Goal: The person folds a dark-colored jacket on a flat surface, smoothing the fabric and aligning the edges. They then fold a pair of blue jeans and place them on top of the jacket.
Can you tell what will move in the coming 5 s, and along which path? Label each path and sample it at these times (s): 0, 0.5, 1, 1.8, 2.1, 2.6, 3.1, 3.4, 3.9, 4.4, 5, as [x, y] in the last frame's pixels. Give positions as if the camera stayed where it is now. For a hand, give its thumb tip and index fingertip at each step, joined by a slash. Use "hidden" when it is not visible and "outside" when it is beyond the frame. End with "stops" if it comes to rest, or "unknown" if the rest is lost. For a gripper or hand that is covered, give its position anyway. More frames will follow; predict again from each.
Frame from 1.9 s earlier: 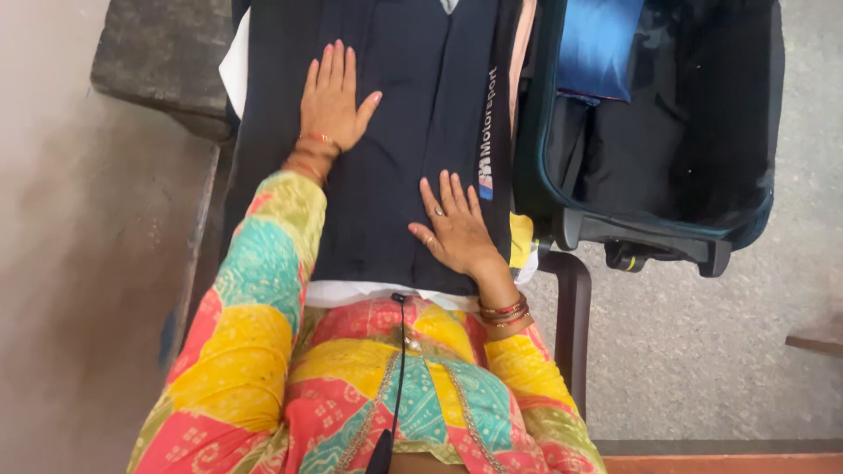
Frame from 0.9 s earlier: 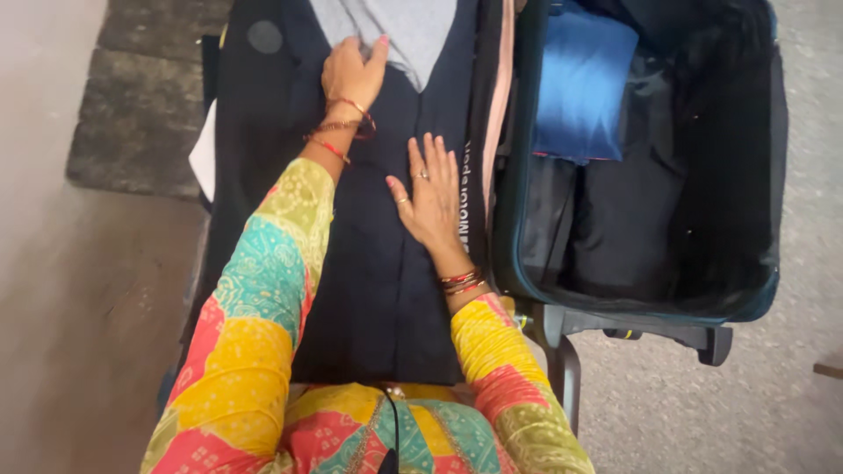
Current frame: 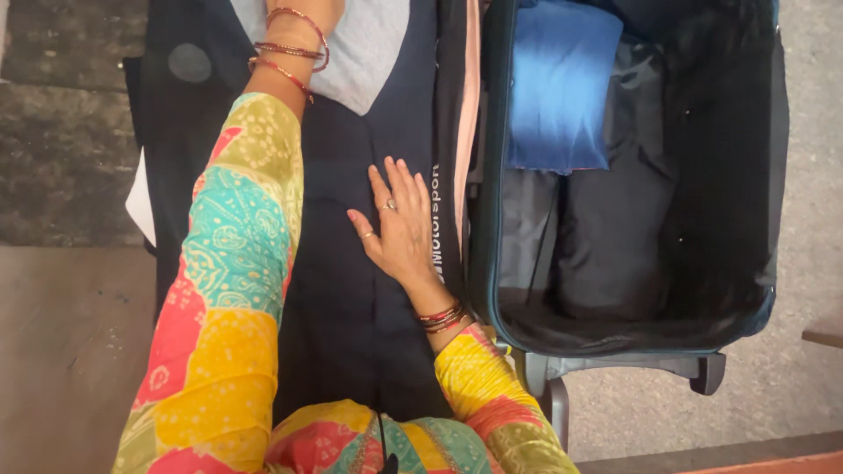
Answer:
navy shirt with grey sleeves: [340, 184] [337, 181] [339, 184] [335, 197] [328, 201] [327, 215] [329, 229] [325, 227] [327, 227] [326, 226] [327, 211]
right hand: [353, 212]/[375, 167] [352, 208]/[375, 162] [354, 208]/[376, 164] [352, 211]/[381, 159] [351, 211]/[377, 162] [346, 243]/[376, 181] [358, 332]/[370, 272] [364, 347]/[365, 284] [362, 324]/[364, 280] [358, 335]/[358, 272] [359, 291]/[365, 244]

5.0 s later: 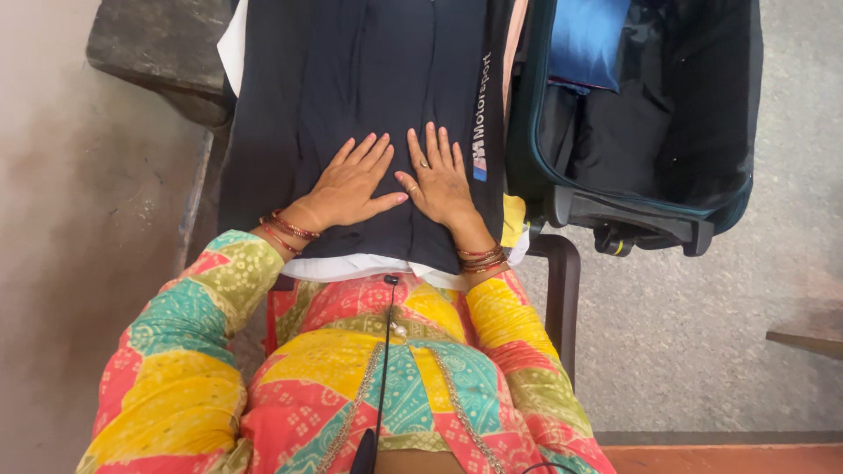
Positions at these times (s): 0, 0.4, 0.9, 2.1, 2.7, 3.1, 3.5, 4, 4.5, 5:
navy shirt with grey sleeves: [390, 83] [392, 81] [394, 87] [388, 74] [396, 69] [398, 66] [398, 70] [400, 67] stops
left hand: [403, 199]/[388, 147] [415, 114]/[391, 55] [403, 130]/[384, 72] [385, 102]/[378, 69] [426, 42]/outside [416, 30]/outside [413, 29]/outside [448, 0]/outside outside outside
right hand: [399, 175]/[413, 132] [399, 173]/[414, 128] [396, 161]/[420, 112] [392, 76]/[411, 33] [401, 85]/[415, 36] [404, 82]/[426, 16] [412, 31]/outside [418, 31]/outside [418, 37]/outside outside

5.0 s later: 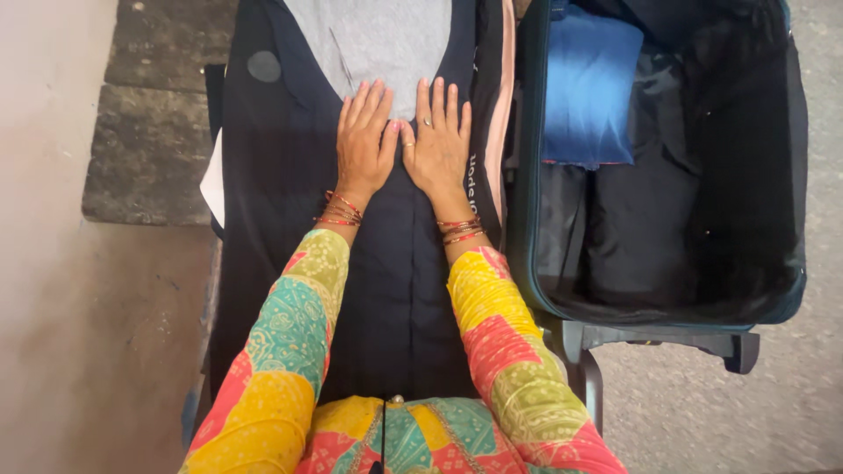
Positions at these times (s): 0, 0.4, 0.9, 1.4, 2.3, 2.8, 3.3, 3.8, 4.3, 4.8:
left hand: [394, 121]/[388, 88] [394, 120]/[388, 84] [396, 121]/[390, 84] [396, 121]/[389, 85] [395, 118]/[390, 82] [380, 123]/[343, 81] [336, 64]/[298, 26] [330, 24]/outside [314, 83]/[287, 66] [295, 80]/[282, 82]
right hand: [403, 121]/[426, 79] [409, 87]/[436, 53] [411, 42]/[445, 5] [431, 10]/outside [416, 16]/outside [373, 100]/[400, 52] [375, 105]/[409, 59] [380, 102]/[410, 55] [385, 96]/[422, 54] [390, 96]/[424, 56]

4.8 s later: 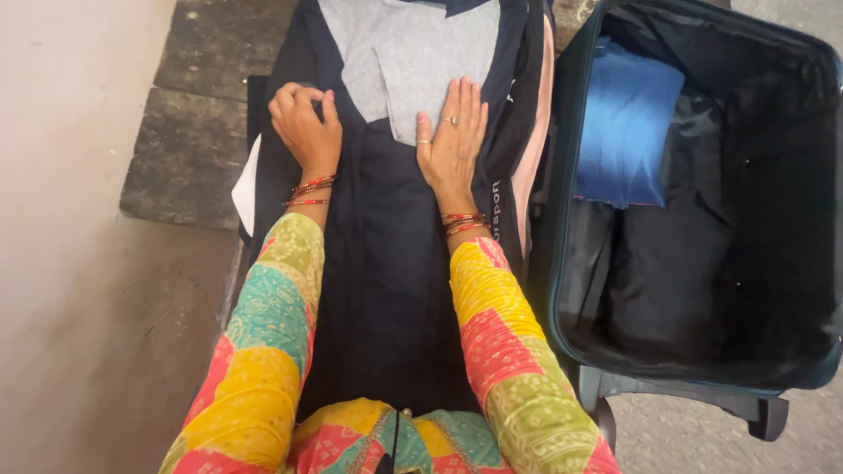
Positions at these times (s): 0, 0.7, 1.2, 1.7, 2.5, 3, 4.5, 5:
navy shirt with grey sleeves: [395, 207] [396, 209] [402, 208] [401, 203] [403, 202] [399, 202] [404, 229] [409, 227]
left hand: [331, 95]/[319, 96] [392, 132]/[374, 92] [413, 158]/[403, 127] [419, 147]/[414, 139] [380, 137]/[352, 98] [341, 155]/[321, 124] [365, 267]/[337, 223] [340, 278]/[322, 253]
right hand: [423, 115]/[459, 79] [418, 115]/[453, 83] [411, 116]/[463, 81] [403, 118]/[459, 72] [418, 111]/[453, 70] [413, 111]/[446, 68] [402, 247]/[439, 202] [357, 294]/[366, 244]

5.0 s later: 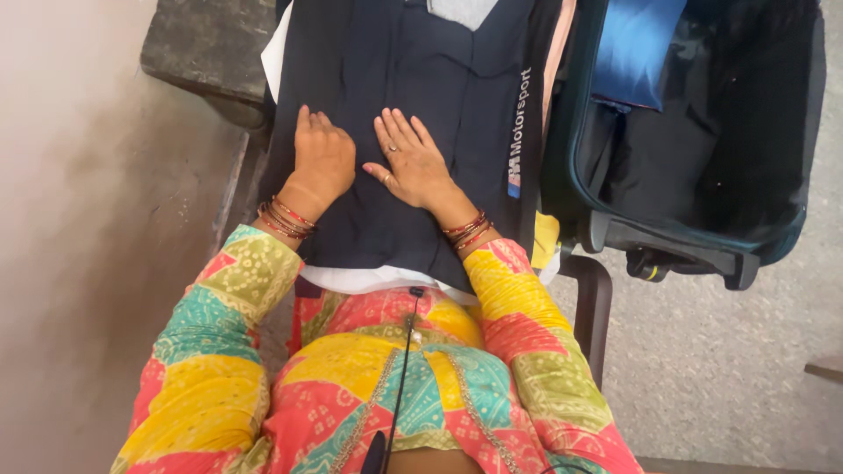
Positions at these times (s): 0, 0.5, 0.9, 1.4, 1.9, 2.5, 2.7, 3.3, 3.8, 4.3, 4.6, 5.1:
left hand: [346, 157]/[331, 126] [354, 153]/[333, 143] [321, 149]/[317, 146] [388, 175]/[381, 134] [400, 208]/[379, 155] [344, 263]/[337, 218] [330, 227]/[331, 224] [338, 212]/[331, 208] [311, 254]/[318, 241] [383, 248]/[378, 191] [386, 241]/[379, 185] [471, 144]/[461, 89]
right hand: [366, 167]/[379, 119] [373, 209]/[371, 159] [373, 218]/[377, 186] [368, 239]/[372, 218] [434, 209]/[453, 161] [470, 235]/[482, 218] [472, 238]/[489, 191] [480, 224]/[492, 192] [408, 247]/[407, 206] [416, 217]/[425, 179] [434, 208]/[454, 165] [435, 209]/[456, 167]

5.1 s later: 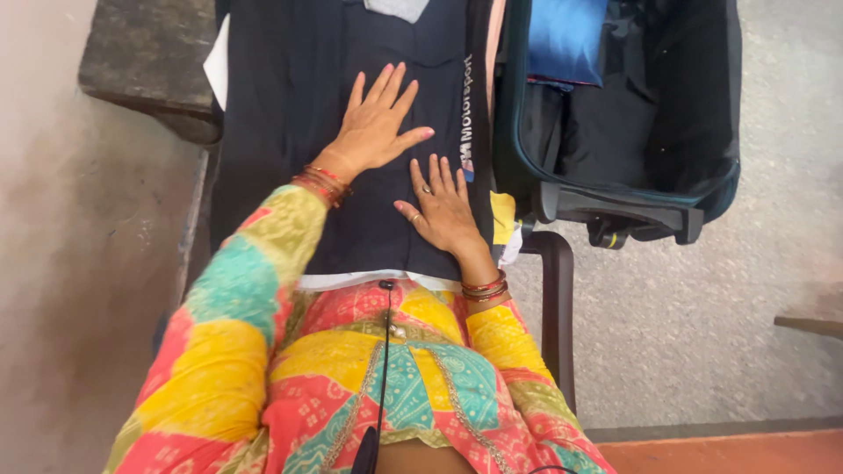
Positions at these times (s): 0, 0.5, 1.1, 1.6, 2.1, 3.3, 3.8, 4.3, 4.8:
navy shirt with grey sleeves: [379, 103] [380, 90] [370, 85] [370, 77] [372, 64] [374, 64] [375, 67] [377, 62] [375, 71]
left hand: [426, 137]/[411, 84] [420, 139]/[411, 91] [413, 141]/[403, 89] [404, 153]/[397, 89] outside outside outside outside [419, 8]/outside
right hand: [399, 205]/[416, 161] [397, 205]/[416, 161] [395, 68]/[426, 20] [396, 67]/[429, 26] [399, 61]/[432, 22] [401, 60]/[435, 23] [401, 61]/[433, 25] [400, 55]/[440, 5] [398, 62]/[431, 25]

